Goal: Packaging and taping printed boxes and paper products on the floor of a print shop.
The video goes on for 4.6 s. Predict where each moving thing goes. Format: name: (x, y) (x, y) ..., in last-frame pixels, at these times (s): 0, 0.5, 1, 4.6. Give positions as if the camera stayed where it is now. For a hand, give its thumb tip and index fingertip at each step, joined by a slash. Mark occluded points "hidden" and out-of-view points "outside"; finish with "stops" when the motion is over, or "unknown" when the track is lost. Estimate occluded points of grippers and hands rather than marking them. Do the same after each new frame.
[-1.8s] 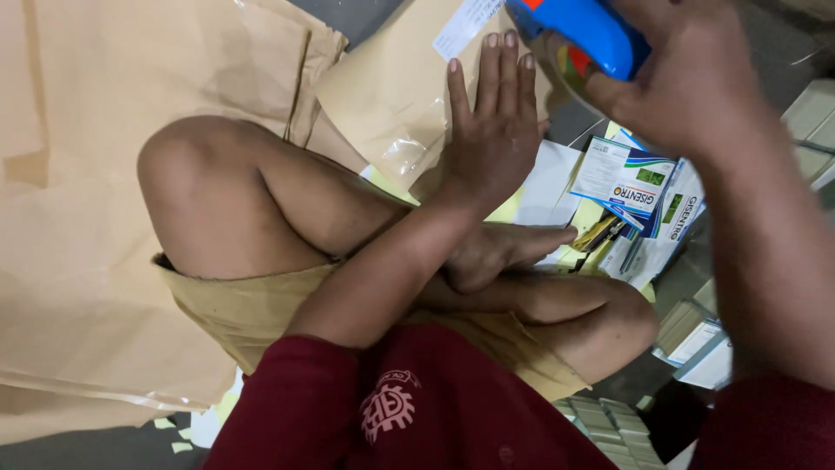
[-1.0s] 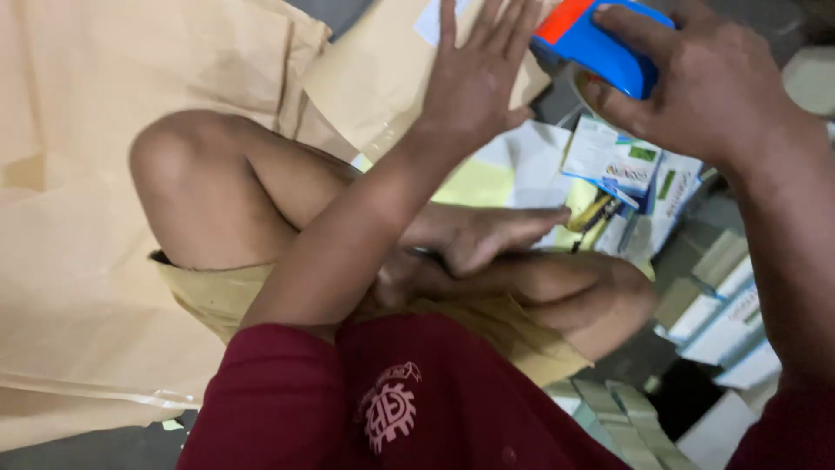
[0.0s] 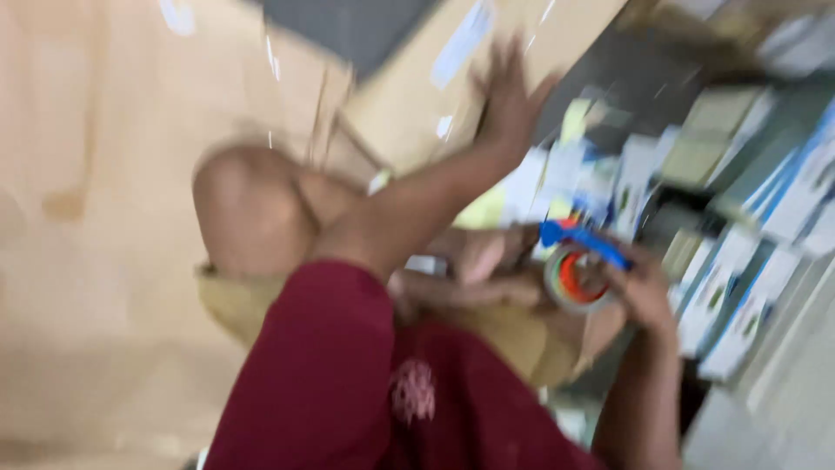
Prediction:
brown paper-wrapped package: (483, 52) (476, 49) (494, 138) hidden
blue and orange tape dispenser: (578, 264) (589, 210) (553, 135) (553, 309)
left hand: (556, 83)/(520, 39) (519, 144)/(514, 109) (450, 131)/(442, 109) unknown
right hand: (593, 261)/(600, 234) (606, 235)/(594, 200) (566, 144)/(556, 127) (515, 301)/(516, 299)

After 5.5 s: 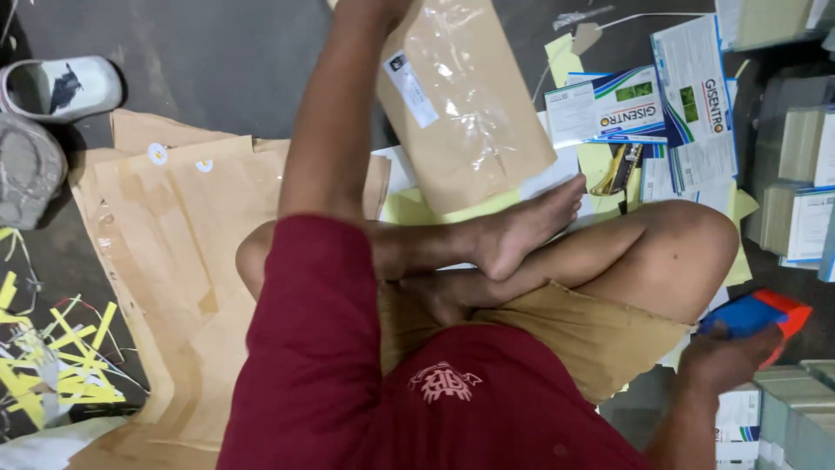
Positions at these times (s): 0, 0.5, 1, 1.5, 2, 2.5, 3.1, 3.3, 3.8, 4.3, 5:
brown paper-wrapped package: hidden (427, 52) (411, 3) (401, 2) (414, 85) (415, 85) (416, 82) (418, 75) (414, 68) (411, 77) (417, 70)
blue and orange tape dispenser: (759, 322) (669, 316) stops
right hand: (722, 335)/(776, 329) (532, 79)/(553, 35) (464, 31)/(466, 26) (495, 82)/(474, 92) (478, 153)/(462, 141) (457, 182)/(450, 159) (455, 178)/(439, 151) (467, 197)/(446, 177) (446, 87)/(441, 96) (440, 103)/(436, 100) (443, 103)/(442, 107)

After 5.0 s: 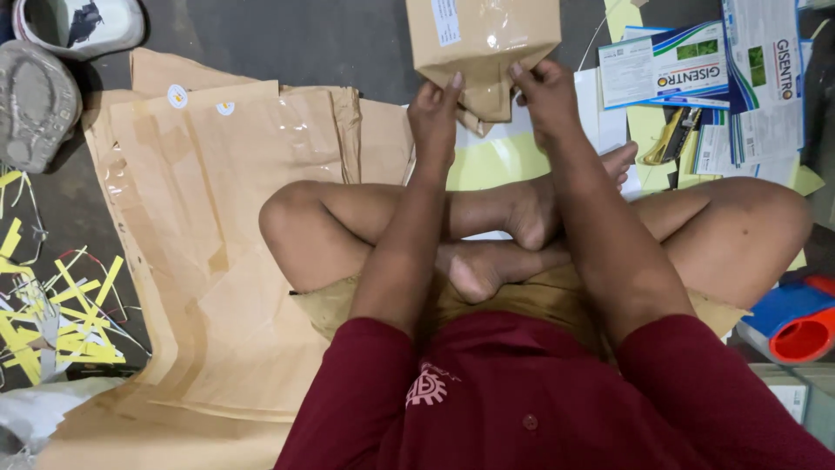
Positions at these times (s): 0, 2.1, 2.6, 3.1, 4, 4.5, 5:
brown paper-wrapped package: (485, 33) hidden (496, 44) (493, 47) (485, 32) outside (509, 50)
blue and orange tape dispenser: (793, 322) (793, 322) (793, 322) (793, 322) (793, 322) (787, 300) hidden
right hand: (511, 70)/(509, 75) (504, 101)/(522, 92) (506, 116)/(510, 108) (489, 96)/(488, 93) (566, 98)/(551, 84) (738, 281)/(774, 287) unknown

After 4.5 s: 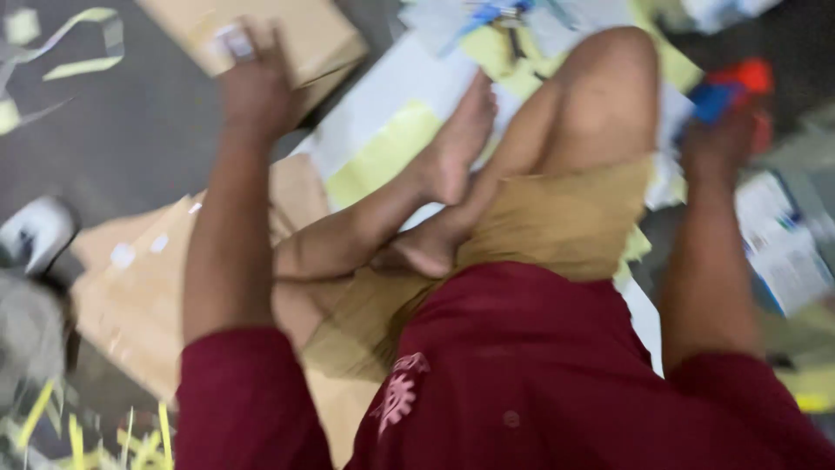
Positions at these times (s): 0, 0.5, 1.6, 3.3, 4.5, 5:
brown paper-wrapped package: (267, 33) (320, 55) (299, 48) hidden (290, 80) (290, 80)
blue and orange tape dispenser: (731, 102) hidden (322, 120) (386, 190) (316, 124) (326, 123)
left hand: (305, 91)/(263, 22) (316, 85)/(290, 54) (304, 104)/(270, 38) unknown

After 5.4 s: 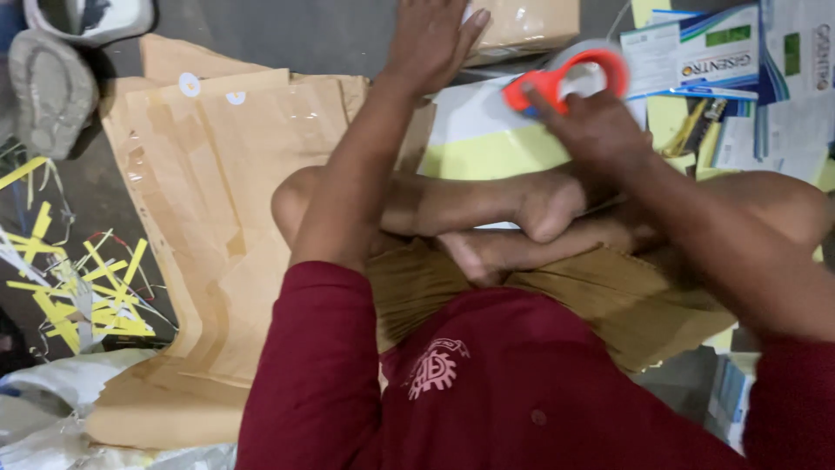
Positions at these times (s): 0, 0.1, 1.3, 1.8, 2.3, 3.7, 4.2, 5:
brown paper-wrapped package: (517, 23) (521, 23) outside outside outside outside outside outside
blue and orange tape dispenser: (571, 78) (629, 64) outside hidden hidden hidden hidden hidden
right hand: (567, 138)/(529, 87) (598, 124)/(580, 70) (650, 30)/outside unknown

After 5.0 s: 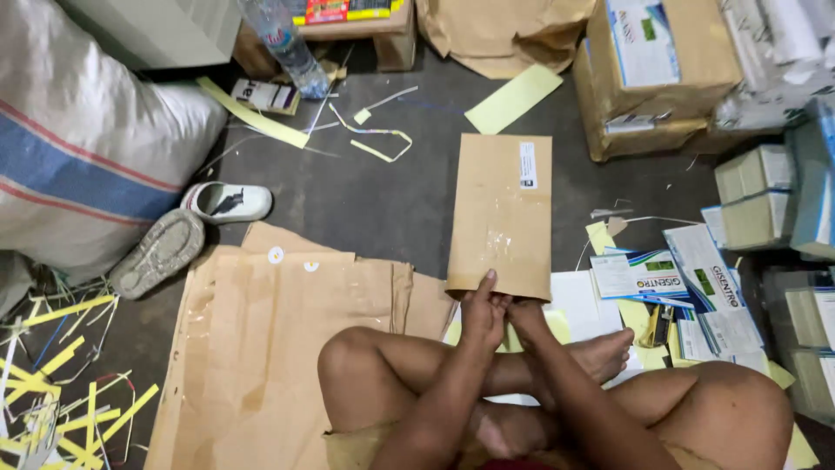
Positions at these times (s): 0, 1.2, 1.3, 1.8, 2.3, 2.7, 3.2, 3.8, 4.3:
brown paper-wrapped package: (501, 215) (494, 231) (496, 220) (500, 208) (497, 213) (496, 233) (506, 251) (502, 246) (500, 233)
left hand: (493, 273)/(493, 269) (485, 292)/(493, 300) (472, 283)/(477, 298) (465, 223)/(446, 218) (468, 223)/(450, 222) (447, 247)/(462, 254) (469, 311)/(476, 294) (477, 312)/(485, 289) (474, 237)/(479, 251)
right hand: (503, 299)/(502, 282) (489, 297)/(494, 285) (511, 314)/(512, 310) (547, 228)/(539, 217) (550, 222)/(529, 224) (565, 248)/(540, 246) (545, 295)/(534, 282) (523, 328)/(503, 292) (540, 232)/(529, 247)

